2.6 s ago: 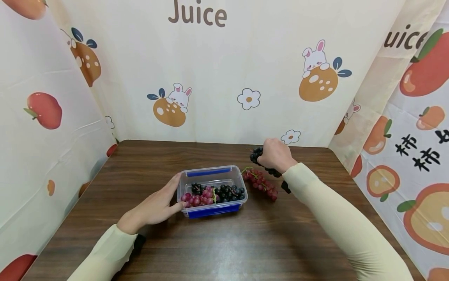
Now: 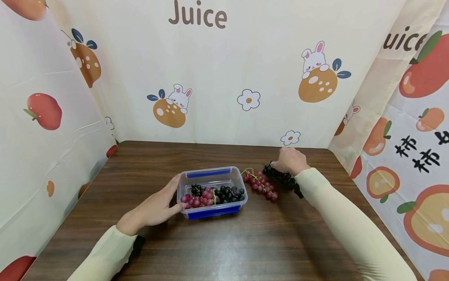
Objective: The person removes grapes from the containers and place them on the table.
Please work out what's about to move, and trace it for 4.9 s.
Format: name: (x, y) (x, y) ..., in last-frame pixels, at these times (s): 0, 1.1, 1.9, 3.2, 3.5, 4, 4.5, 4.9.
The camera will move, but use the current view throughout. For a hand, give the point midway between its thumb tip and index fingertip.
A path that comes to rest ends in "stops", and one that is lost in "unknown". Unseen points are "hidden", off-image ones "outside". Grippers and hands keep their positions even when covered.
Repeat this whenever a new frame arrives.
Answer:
right hand: (278, 163) (259, 157) (239, 162) (209, 184) (207, 187) (202, 192) (201, 197) (202, 199)

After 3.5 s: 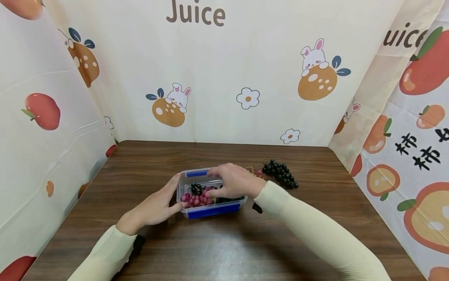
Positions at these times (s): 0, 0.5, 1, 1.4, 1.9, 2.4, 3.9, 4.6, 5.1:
bunch of red grapes: (198, 199) (198, 199) (198, 199) (198, 199) (198, 198) (198, 198) (209, 182) (222, 164) (235, 159)
right hand: (206, 187) (202, 191) (201, 196) (202, 198) (203, 198) (204, 200) (209, 175) (224, 160) (239, 154)

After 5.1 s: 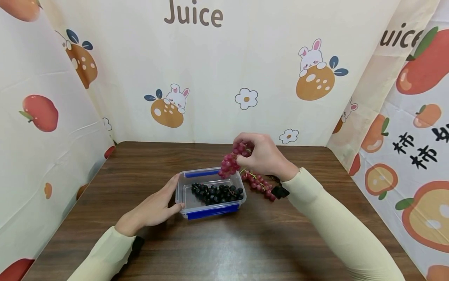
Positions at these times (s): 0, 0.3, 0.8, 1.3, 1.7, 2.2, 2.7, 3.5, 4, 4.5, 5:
bunch of red grapes: (234, 159) (241, 159) (250, 160) (258, 163) (258, 171) (258, 179) (261, 186) (267, 198) (268, 199) (265, 202) (265, 202)
right hand: (237, 154) (245, 154) (255, 154) (261, 158) (261, 166) (259, 178) (264, 188) (275, 206) (275, 208) (274, 202) (266, 192)

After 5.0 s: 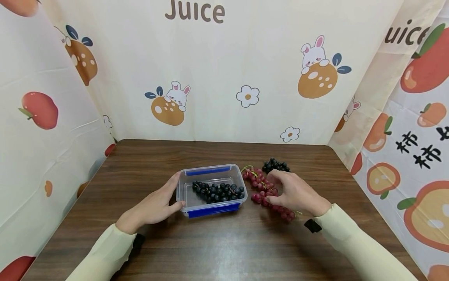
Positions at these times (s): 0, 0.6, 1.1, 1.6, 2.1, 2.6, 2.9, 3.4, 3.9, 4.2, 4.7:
right hand: (267, 191) (246, 185) (232, 182) (224, 180) (218, 182) (214, 189) (211, 191) (211, 194) (213, 194) (213, 194) (212, 187)

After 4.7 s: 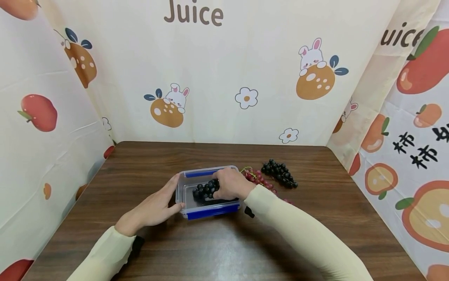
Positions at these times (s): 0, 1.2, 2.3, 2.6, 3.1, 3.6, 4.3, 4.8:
large bunch of black grapes: (213, 189) (227, 177) (244, 171) (250, 169) (260, 167) (274, 165) (292, 164) (302, 164)
right hand: (211, 188) (224, 174) (241, 172) (247, 171) (257, 169) (271, 164) (289, 158) (300, 159)

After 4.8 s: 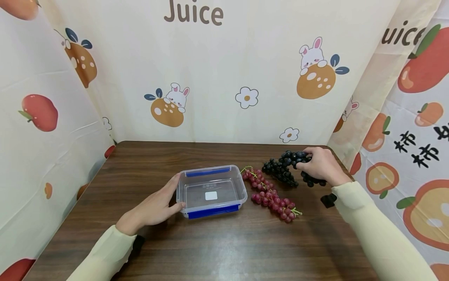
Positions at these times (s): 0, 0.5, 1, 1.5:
large bunch of black grapes: (302, 164) (309, 167) (313, 171) hidden
right hand: (301, 158) (309, 162) (313, 165) unknown

